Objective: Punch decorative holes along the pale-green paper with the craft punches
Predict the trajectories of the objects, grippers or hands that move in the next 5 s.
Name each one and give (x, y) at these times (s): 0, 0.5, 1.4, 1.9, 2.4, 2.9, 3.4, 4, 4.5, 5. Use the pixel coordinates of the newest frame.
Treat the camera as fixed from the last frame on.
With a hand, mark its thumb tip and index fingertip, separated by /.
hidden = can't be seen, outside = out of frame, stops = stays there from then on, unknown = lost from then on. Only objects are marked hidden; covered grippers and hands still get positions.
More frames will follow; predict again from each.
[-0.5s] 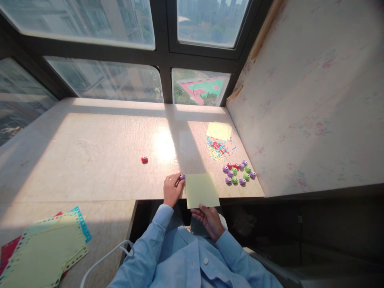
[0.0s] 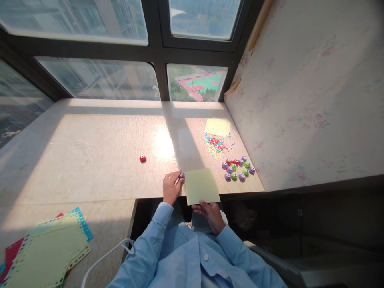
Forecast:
left hand: (181, 178)/(182, 172) (182, 178)/(182, 172) (182, 177)/(183, 172) (181, 177)/(182, 173) (182, 175)/(182, 170) (182, 176)/(182, 171) (182, 175)/(182, 170) (179, 167)/(176, 175) (185, 169)/(176, 176) (183, 170)/(179, 177)
right hand: (200, 199)/(197, 201) (199, 199)/(197, 201) (196, 204)/(194, 216) (193, 186)/(190, 179) (194, 187)/(190, 179) (195, 186)/(190, 179) (195, 186)/(190, 178) (218, 173)/(215, 171) (216, 176)/(213, 175) (215, 177)/(213, 175)

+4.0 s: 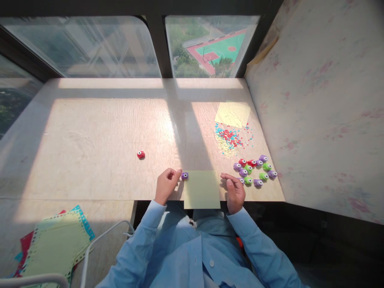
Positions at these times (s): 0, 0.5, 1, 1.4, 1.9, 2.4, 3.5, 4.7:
purple craft punch: (185, 175) (186, 174) (186, 174) (183, 176) (182, 177) (205, 197) (227, 197) (221, 175)
left hand: (181, 171)/(177, 178) (188, 171)/(177, 179) (187, 172)/(181, 179) (186, 170)/(176, 177) (183, 181)/(181, 176) (209, 198)/(201, 192) (212, 189)/(210, 179) (216, 188)/(211, 173)
right hand: (229, 181)/(225, 176) (226, 184)/(223, 180) (225, 185)/(222, 180) (219, 188)/(215, 182) (219, 188)/(215, 183) (211, 211)/(209, 195) (224, 200)/(225, 191) (223, 179)/(217, 170)

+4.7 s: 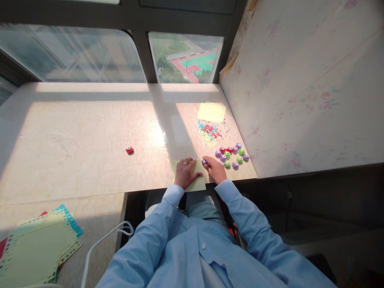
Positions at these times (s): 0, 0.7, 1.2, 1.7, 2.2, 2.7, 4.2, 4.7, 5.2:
purple craft punch: (204, 162) (204, 162) (201, 161) (201, 162) (200, 162) (200, 161) (200, 163) (200, 162) (224, 159)
left hand: (201, 172)/(196, 161) (201, 173)/(196, 162) (201, 173)/(195, 165) (201, 172)/(196, 164) (200, 171)/(195, 164) (198, 170)/(195, 165) (197, 167)/(195, 165) (194, 166)/(194, 166) (193, 166)/(194, 167)
right hand: (206, 165)/(201, 158) (205, 166)/(201, 158) (200, 164)/(198, 157) (202, 163)/(200, 161) (201, 162)/(201, 160) (202, 161)/(201, 160) (201, 161)/(203, 159) (200, 164)/(198, 159) (224, 161)/(224, 156)

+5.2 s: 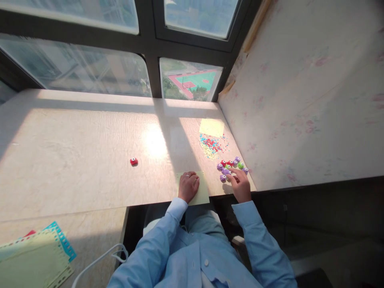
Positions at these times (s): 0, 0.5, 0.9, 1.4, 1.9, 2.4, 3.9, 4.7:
purple craft punch: (228, 173) (244, 178) (242, 180) stops
red craft punch: (134, 162) (134, 162) (134, 162) (134, 163) (140, 171) (169, 183) stops
left hand: (198, 179)/(199, 179) (198, 183)/(198, 181) (191, 181)/(193, 178) (137, 167)/(129, 161) (143, 172)/(141, 169) (171, 185)/(171, 181) stops
right hand: (229, 174)/(228, 170) (244, 178)/(244, 174) (243, 180)/(244, 176) (245, 188)/(247, 184) (235, 192)/(235, 187) (210, 201)/(207, 204) (205, 201)/(206, 203) (203, 196)/(203, 195)

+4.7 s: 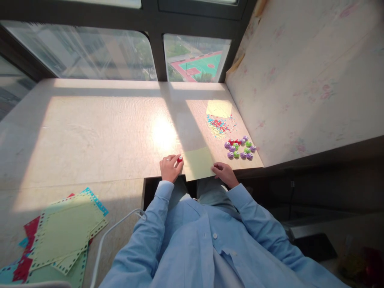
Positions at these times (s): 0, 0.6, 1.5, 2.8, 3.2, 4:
red craft punch: (180, 159) (178, 159) (179, 158) (180, 159) (181, 157) (190, 153)
left hand: (182, 161)/(180, 156) (180, 160)/(179, 157) (180, 161)/(179, 156) (181, 161)/(180, 157) (183, 159)/(181, 156) (189, 158)/(188, 154)
right hand: (211, 168)/(211, 168) (211, 158)/(210, 159) (211, 160)/(210, 161) (210, 159)/(209, 161) (209, 160)/(208, 162) (202, 163)/(201, 156)

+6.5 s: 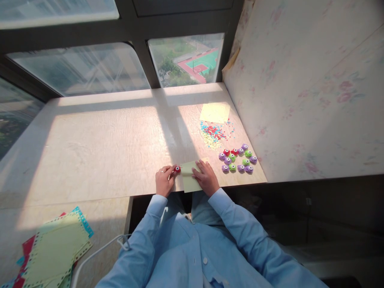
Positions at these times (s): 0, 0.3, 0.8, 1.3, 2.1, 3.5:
right hand: (193, 174)/(192, 171) (193, 178)/(190, 172) (190, 182)/(188, 175) (189, 179)/(186, 172) (189, 178)/(186, 172) (200, 175)/(195, 168)

